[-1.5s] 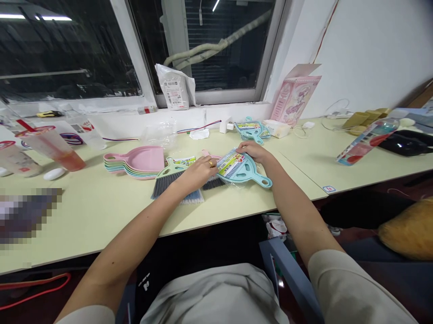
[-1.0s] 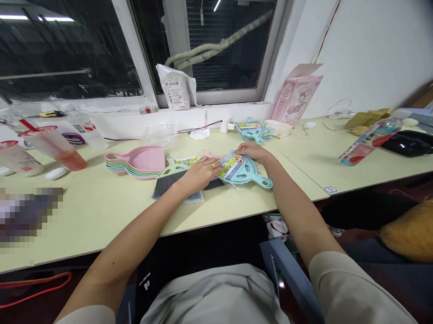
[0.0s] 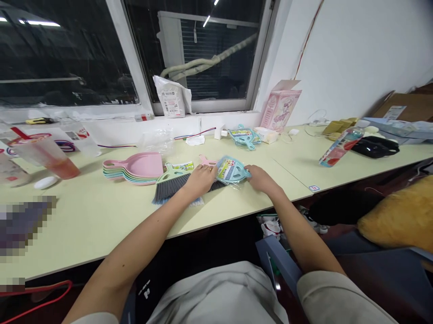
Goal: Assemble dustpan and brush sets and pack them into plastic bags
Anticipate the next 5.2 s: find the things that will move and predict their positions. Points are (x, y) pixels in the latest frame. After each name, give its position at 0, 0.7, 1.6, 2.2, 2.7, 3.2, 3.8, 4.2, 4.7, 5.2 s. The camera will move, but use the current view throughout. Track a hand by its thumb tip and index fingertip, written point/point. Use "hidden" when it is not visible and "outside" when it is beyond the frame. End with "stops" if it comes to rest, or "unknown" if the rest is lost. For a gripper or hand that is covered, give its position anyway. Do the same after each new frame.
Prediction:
bagged blue dustpan and brush set: (231, 171) (241, 163) (253, 163) stops
pink dustpan: (143, 165) (143, 165) (144, 165) (143, 165) (175, 159) (209, 152) (229, 139) (221, 143) (219, 144) (225, 140)
pink brush with white bristles: (205, 162) (205, 162) (205, 162) (205, 162) (205, 162) (205, 162) (205, 162) (213, 171) (213, 171) (198, 150)
left hand: (213, 178)/(215, 171) (221, 190)/(213, 181) (132, 157)/(129, 154) (132, 161)/(125, 158) unknown
right hand: (250, 179)/(244, 169) (257, 160)/(249, 152) (212, 160)/(207, 162) (216, 157)/(211, 158) (216, 157)/(212, 157) (230, 135)/(217, 143) (232, 141)/(231, 137) (225, 144)/(224, 140) (223, 145)/(223, 141) (228, 142)/(228, 139)

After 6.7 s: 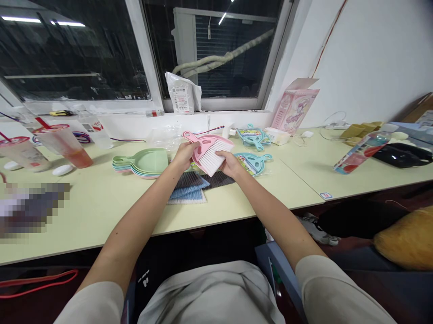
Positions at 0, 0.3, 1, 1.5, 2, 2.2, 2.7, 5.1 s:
pink brush with white bristles: (207, 155) (205, 155) (214, 149) (217, 149) stops
yellow-green printed label card: hidden hidden hidden hidden hidden hidden (184, 149) (225, 147)
left hand: (201, 144)/(201, 145) (199, 141)/(197, 143) (194, 134)/(194, 142) (171, 160)/(174, 155) (175, 164)/(174, 160) (175, 161)/(173, 157) (170, 148)/(172, 148) unknown
right hand: (214, 154)/(214, 148) (212, 154)/(213, 148) (220, 149)/(220, 144) stops

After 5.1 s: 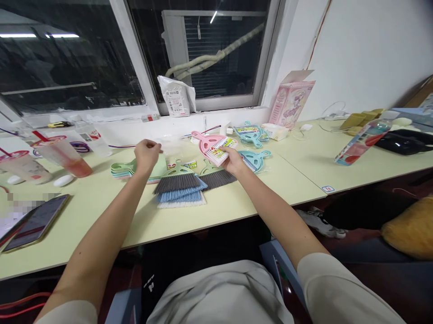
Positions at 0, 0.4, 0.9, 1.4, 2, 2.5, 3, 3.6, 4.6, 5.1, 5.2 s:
pink dustpan: (214, 145) (214, 145) (214, 144) (219, 142) (219, 140) (213, 145) (213, 146) (209, 146) (208, 144) (207, 150) (207, 152)
pink brush with white bristles: (212, 148) (212, 148) (213, 148) (217, 145) (217, 142) (212, 148) (211, 149) (208, 149) (208, 147) (205, 152) (205, 154)
clear plastic bag: hidden (185, 158) (178, 150) (200, 162) (200, 157) hidden hidden (192, 156) (183, 155) (186, 154) (188, 155)
right hand: (218, 149)/(218, 144) (219, 149)/(219, 144) (220, 148)/(219, 144) (224, 146)/(223, 141) (225, 144)/(224, 138) (220, 148)/(218, 142) (220, 149)/(217, 143) (216, 149)/(215, 143) (220, 149)/(217, 142) (216, 154)/(213, 150) (215, 156)/(213, 154)

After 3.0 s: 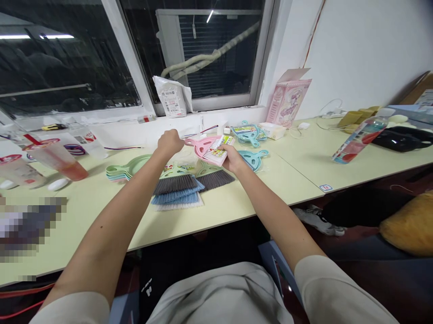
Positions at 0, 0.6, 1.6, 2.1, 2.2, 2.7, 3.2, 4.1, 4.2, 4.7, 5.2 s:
pink dustpan: (210, 147) (206, 147) (205, 145) (204, 151) (203, 153) (204, 156) (202, 152) (206, 154) (205, 154) (202, 155) (190, 155)
pink brush with white bristles: (208, 149) (206, 150) (205, 147) (202, 153) (201, 155) (201, 157) (200, 153) (203, 155) (202, 155) (199, 156) (188, 157)
yellow-green printed label card: (219, 148) (214, 150) (220, 147) (216, 149) (214, 151) (213, 154) (209, 150) (212, 151) (211, 152) (207, 154) (195, 153)
clear plastic bag: hidden (189, 157) (180, 156) (183, 155) (184, 156) (190, 157) (193, 153) (199, 155) (199, 155) (199, 156) (194, 154)
right hand: (217, 150)/(214, 143) (213, 150)/(212, 144) (217, 150)/(214, 142) (213, 155)/(210, 150) (212, 156)/(210, 154) (208, 154)/(208, 152) (216, 147)/(211, 148) (216, 153)/(213, 152) (217, 153)/(214, 152) (221, 150)/(221, 148) (227, 141)/(225, 145)

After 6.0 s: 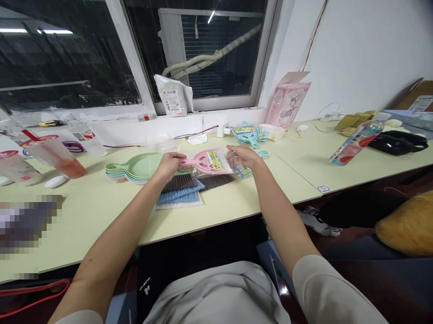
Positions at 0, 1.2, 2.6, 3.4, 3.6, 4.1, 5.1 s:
pink dustpan: (211, 162) (200, 156) (207, 158) (210, 160) (210, 160) (208, 161) (198, 158)
pink brush with white bristles: (208, 162) (198, 157) (205, 159) (208, 160) (208, 160) (206, 161) (196, 158)
yellow-green printed label card: (215, 161) (207, 155) (212, 157) (215, 159) (215, 159) (212, 160) (204, 157)
clear plastic bag: (214, 162) (202, 157) (209, 159) (211, 162) (211, 162) (209, 162) (200, 159)
left hand: (185, 162)/(186, 158) (179, 159)/(178, 153) (182, 158)/(183, 152) (184, 158)/(185, 153) (183, 157)/(185, 153) (182, 157)/(183, 152) (173, 157)/(175, 150)
right hand: (225, 145)/(228, 151) (211, 156)/(209, 150) (218, 151)/(216, 149) (221, 154)/(218, 143) (221, 154)/(218, 143) (217, 156)/(216, 141) (209, 162)/(209, 155)

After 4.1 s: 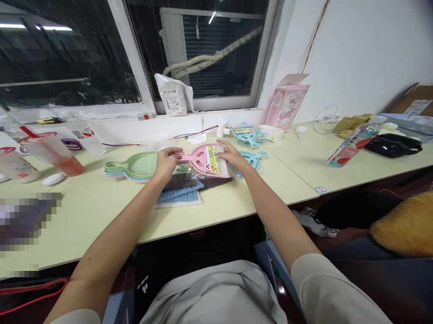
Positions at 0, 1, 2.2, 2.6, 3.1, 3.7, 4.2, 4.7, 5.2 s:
pink dustpan: (208, 160) (198, 157) (195, 156) (195, 151) (194, 141) (195, 149) (197, 154) (199, 163) (206, 156)
pink brush with white bristles: (206, 160) (196, 157) (194, 156) (193, 152) (192, 142) (197, 149) (199, 155) (201, 164) (207, 156)
yellow-green printed label card: (211, 159) (203, 157) (203, 155) (202, 151) (198, 138) (189, 146) (191, 152) (193, 163) (200, 155)
clear plastic bag: (208, 162) (199, 159) (197, 157) (198, 153) (197, 140) (191, 148) (192, 154) (196, 165) (203, 158)
left hand: (181, 157)/(183, 151) (173, 156)/(174, 150) (170, 155)/(172, 148) (172, 156)/(172, 149) (178, 153)/(172, 149) (207, 166)/(208, 165) (177, 145)/(176, 144) (195, 159)/(193, 157) (200, 167)/(200, 164)
right hand: (216, 156)/(216, 141) (208, 161)/(209, 155) (211, 170)/(205, 150) (213, 158)/(207, 144) (213, 140)/(209, 149) (200, 160)/(206, 154) (218, 163)/(212, 156) (221, 167)/(215, 160) (227, 156)/(222, 152)

